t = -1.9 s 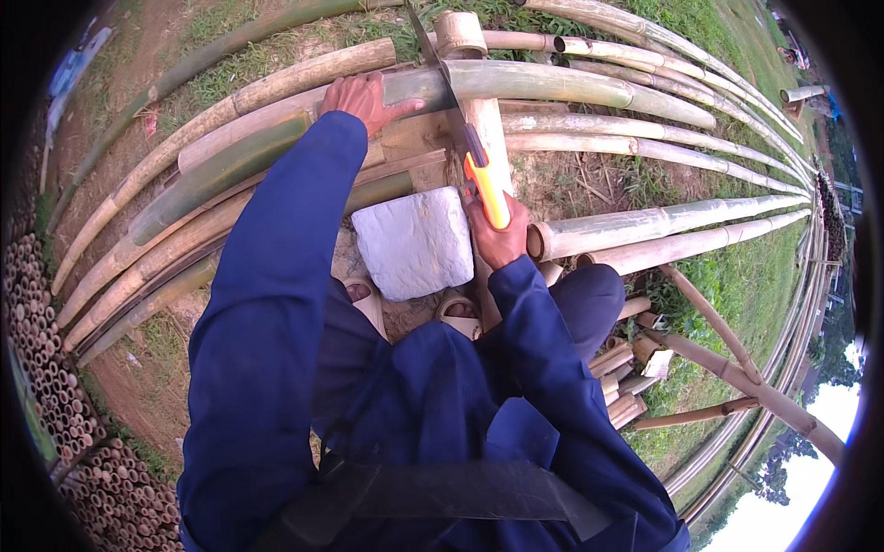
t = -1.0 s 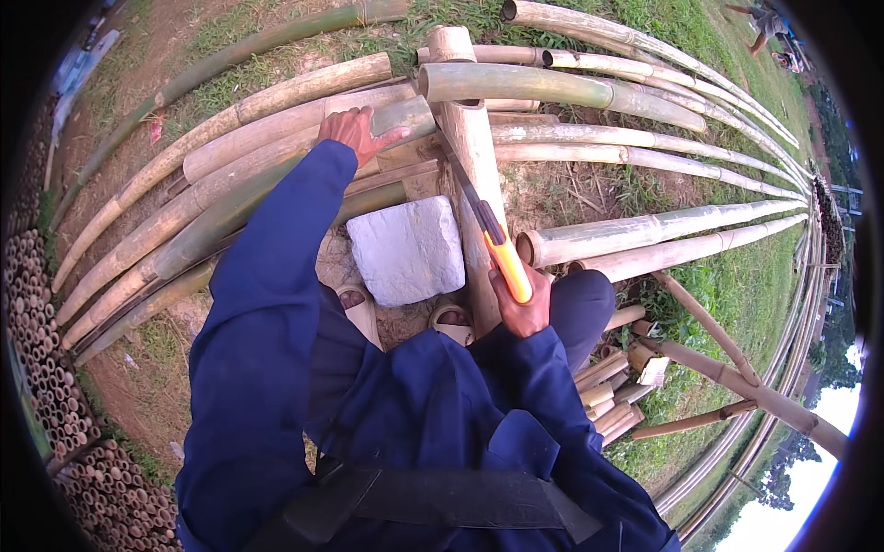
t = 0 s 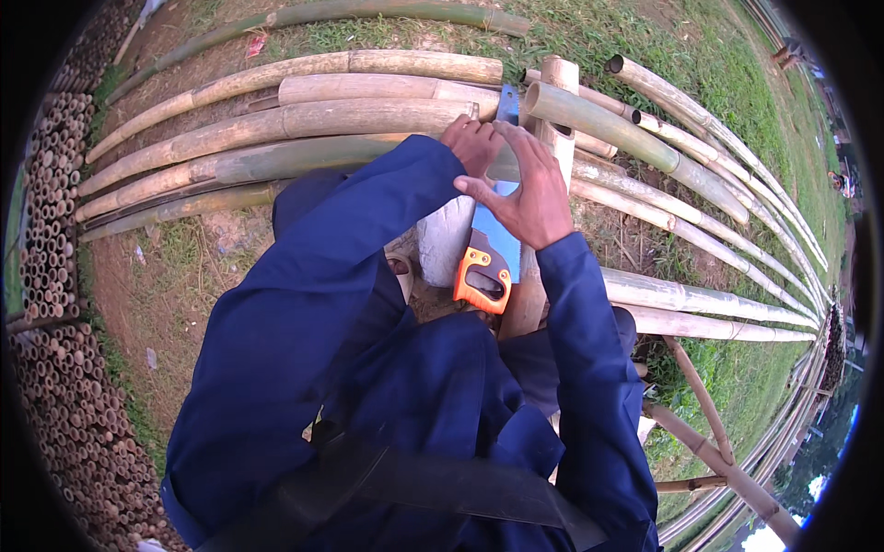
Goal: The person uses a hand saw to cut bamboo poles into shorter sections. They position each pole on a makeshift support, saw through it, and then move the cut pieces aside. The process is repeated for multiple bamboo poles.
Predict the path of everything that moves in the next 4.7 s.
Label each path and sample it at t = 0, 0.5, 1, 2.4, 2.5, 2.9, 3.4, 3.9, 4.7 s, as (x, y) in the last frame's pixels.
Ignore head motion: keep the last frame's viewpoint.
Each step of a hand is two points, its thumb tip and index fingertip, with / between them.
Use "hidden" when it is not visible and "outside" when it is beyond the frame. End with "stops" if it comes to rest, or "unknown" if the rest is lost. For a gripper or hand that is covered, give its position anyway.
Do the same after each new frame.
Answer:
green bamboo section with yellow patch: (345, 153) (319, 173) (652, 184) (643, 371) (671, 319) (288, 234) (218, 175) (220, 294) (255, 263)
left hand: (490, 172)/(495, 137) (526, 204)/(531, 178) (511, 275)/(550, 247) (511, 276)/(529, 274) (517, 269)/(543, 264) (507, 136)/(540, 68) (254, 214)/(223, 199) (189, 275)/(196, 292) (235, 256)/(234, 273)
right hand: (459, 185)/(502, 125) (410, 202)/(411, 161) (611, 193)/(632, 146) (566, 443)/(600, 448) (608, 415)/(646, 411) (580, 158)/(586, 104) (411, 143)/(400, 74) (531, 233)/(536, 212) (518, 279)/(524, 256)

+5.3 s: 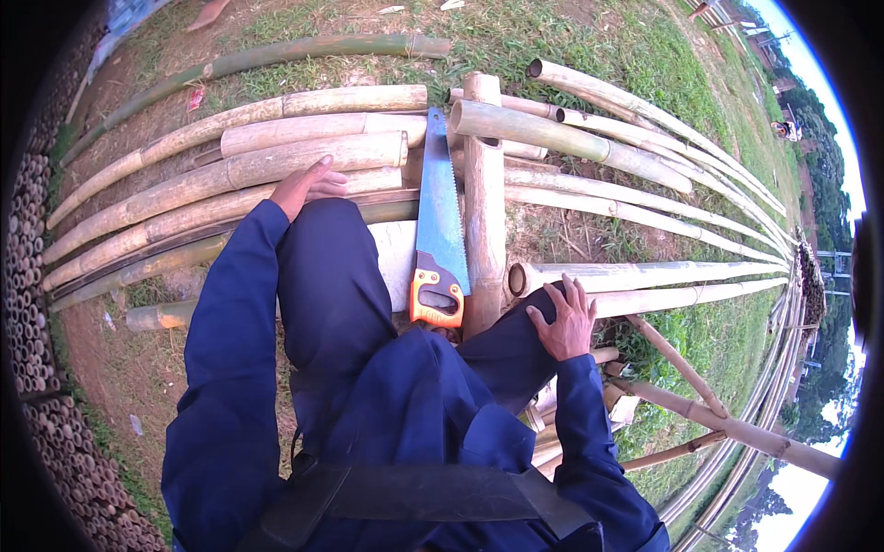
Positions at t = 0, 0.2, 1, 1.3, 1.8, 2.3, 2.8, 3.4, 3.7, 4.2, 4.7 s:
hand saw with orange handle: (439, 228) (439, 228) (439, 228) (439, 228) (436, 232) (454, 230) (622, 318) (628, 276) (608, 262) (587, 247) (587, 247)
long green-and-tan bamboo section: (580, 142) (580, 142) (572, 149) (489, 135) (410, 152) (418, 147) (419, 127) (420, 158) (404, 164) (400, 172) (381, 189)
left hand: (329, 162)/(333, 177) (422, 135)/(405, 119) (442, 116)/(432, 116) (299, 110)/(301, 116) (187, 165)/(190, 168) (193, 163)/(187, 164) (178, 131)/(173, 131) (205, 185)/(203, 183) (191, 195)/(192, 200) (199, 202)/(198, 208) (206, 229)/(208, 235)
right hand: (532, 311)/(549, 288) (519, 312)/(535, 290) (520, 301)/(534, 284) (529, 271)/(548, 249) (428, 299)/(436, 275) (442, 319)/(451, 299) (658, 405)/(665, 392) (600, 303)/(615, 300) (567, 296)/(575, 291) (536, 210)/(544, 183) (468, 205)/(459, 152)

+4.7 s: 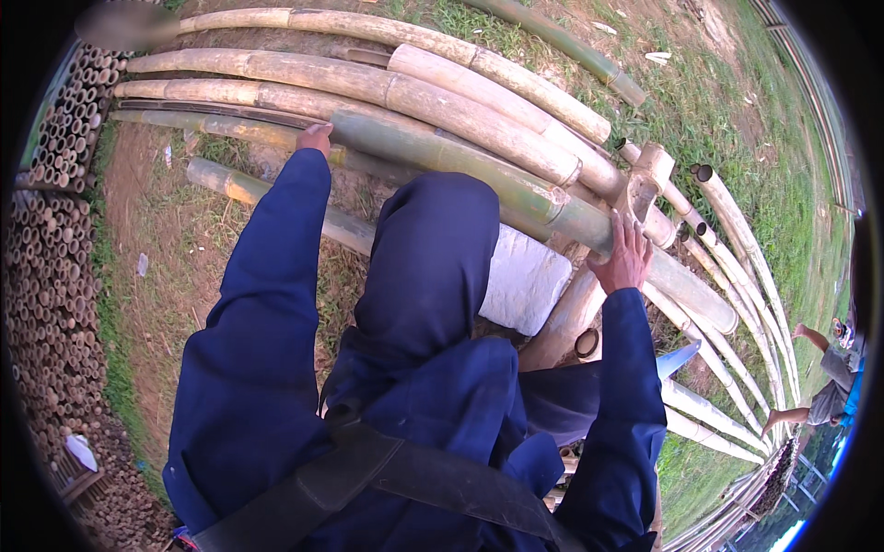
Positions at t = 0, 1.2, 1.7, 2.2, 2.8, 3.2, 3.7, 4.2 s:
long green-and-tan bamboo section: (539, 200) (516, 246) (504, 250) (504, 250) (516, 248) (532, 275) stops
thin split bamboo measuring stick: (365, 57) (365, 57) (574, 138) (524, 106) (465, 62) (477, 169) (417, 186) (397, 197)
left hand: (331, 120)/(329, 126) (373, 58)/(369, 56) (380, 58)/(383, 54) (383, 52)/(384, 47) (367, 48)/(374, 26) (372, 140)/(392, 120) (378, 176)/(386, 154) (371, 190)/(364, 159)
right hand: (593, 259)/(617, 211) (555, 293)/(564, 249) (547, 304)/(559, 255) (545, 305)/(558, 256) (547, 296)/(576, 239) (628, 264)/(646, 223) (594, 287)/(592, 256) (571, 272)/(566, 242)

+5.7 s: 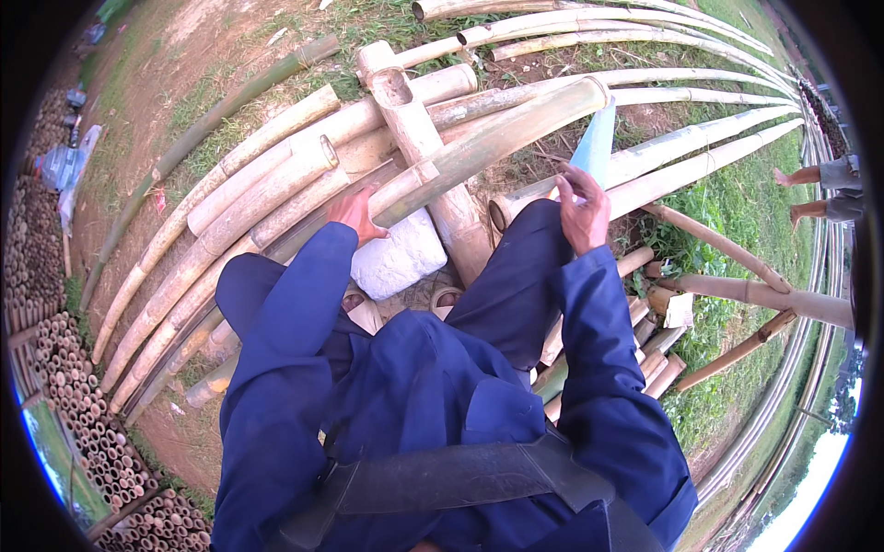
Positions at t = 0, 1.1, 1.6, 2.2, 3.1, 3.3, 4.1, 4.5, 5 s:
hand saw with orange handle: (593, 152) (623, 171) (473, 169) (419, 186) (432, 209) (395, 141) (407, 153) (398, 144) (403, 153)
long green-and-tan bamboo section: (401, 204) (353, 196) (358, 194) (362, 183) (365, 185) (367, 182) (365, 176) (362, 174) (370, 172)
thin split bamboo measuring stick: (387, 193) (268, 241) (271, 237) (274, 228) (271, 231) (271, 229) (255, 236) (376, 199) (359, 276)
left hand: (384, 237)/(372, 186) (361, 211)/(349, 167) (364, 206)/(351, 167) (360, 208)/(344, 170) (358, 212)/(344, 174) (362, 209)/(348, 172) (350, 179)/(332, 161) (365, 229)/(357, 210) (376, 193)/(345, 148)
right hand: (549, 182)/(554, 166) (624, 197)/(636, 192) (539, 245)/(539, 244) (460, 261)/(467, 252) (464, 285)/(468, 275) (437, 214)/(446, 219) (417, 203)/(424, 196) stops

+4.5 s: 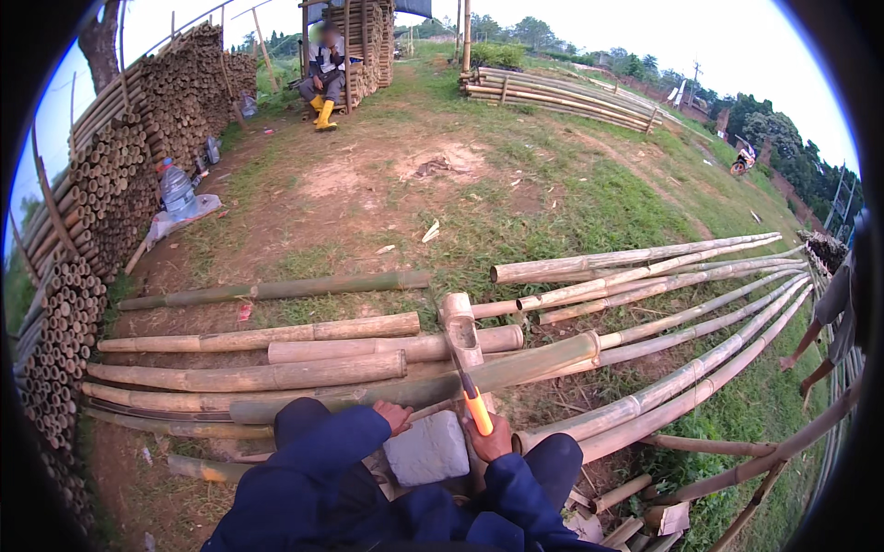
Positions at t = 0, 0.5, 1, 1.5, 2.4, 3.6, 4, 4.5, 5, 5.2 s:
hand saw with orange handle: (463, 373) (465, 380) (465, 377) (479, 432) (465, 393) (461, 395) (461, 393) (459, 392) (468, 404) (475, 430)
thin split bamboo measuring stick: (428, 410) (393, 460) stops
left hand: (409, 430)/(407, 415) (428, 406)/(417, 364) (422, 413)/(418, 381) (418, 411)/(416, 380) (418, 410)/(418, 376) (426, 408)/(418, 378) (424, 409)/(416, 377) (421, 408)/(414, 375) (428, 409)/(419, 377) (429, 412)/(420, 381)
right hand: (464, 420)/(470, 416) (464, 420)/(470, 414) (468, 423)/(474, 425) (482, 482)/(486, 473) (462, 434)/(468, 430) (455, 432)/(462, 433) (454, 431)/(462, 430) (452, 433)/(464, 422) (473, 454)/(477, 455) (478, 475)/(484, 468)

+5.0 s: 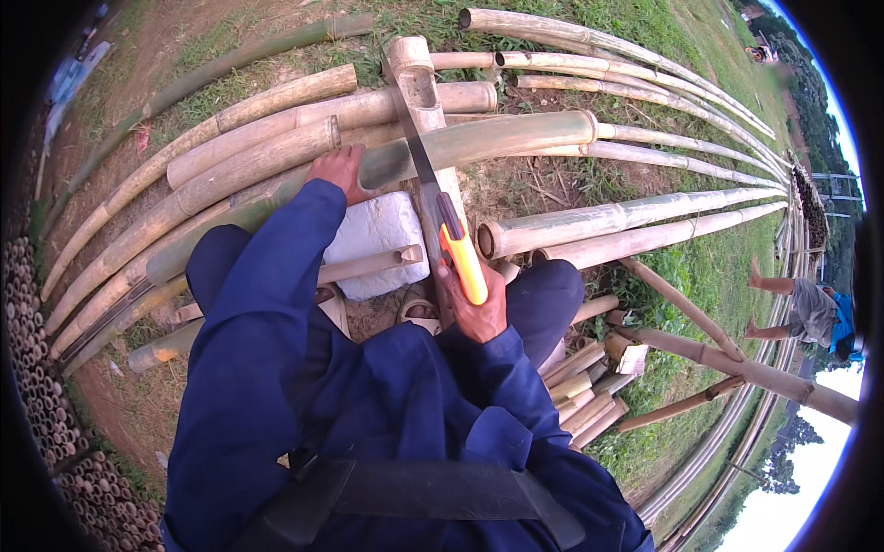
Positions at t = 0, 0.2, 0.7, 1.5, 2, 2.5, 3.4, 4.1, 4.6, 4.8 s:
hand saw with orange handle: (432, 196) (443, 234) (450, 243) (449, 243) (438, 210) (443, 214) (423, 161) (425, 154) (431, 169) (445, 236)
right hand: (442, 271)/(446, 269) (451, 304)/(456, 291) (461, 320)/(465, 309) (462, 324)/(467, 306) (450, 293)/(453, 285) (453, 298)/(455, 288) (429, 234)/(441, 238) (437, 238)/(444, 241) (446, 262)/(453, 264) (454, 314)/(461, 300)

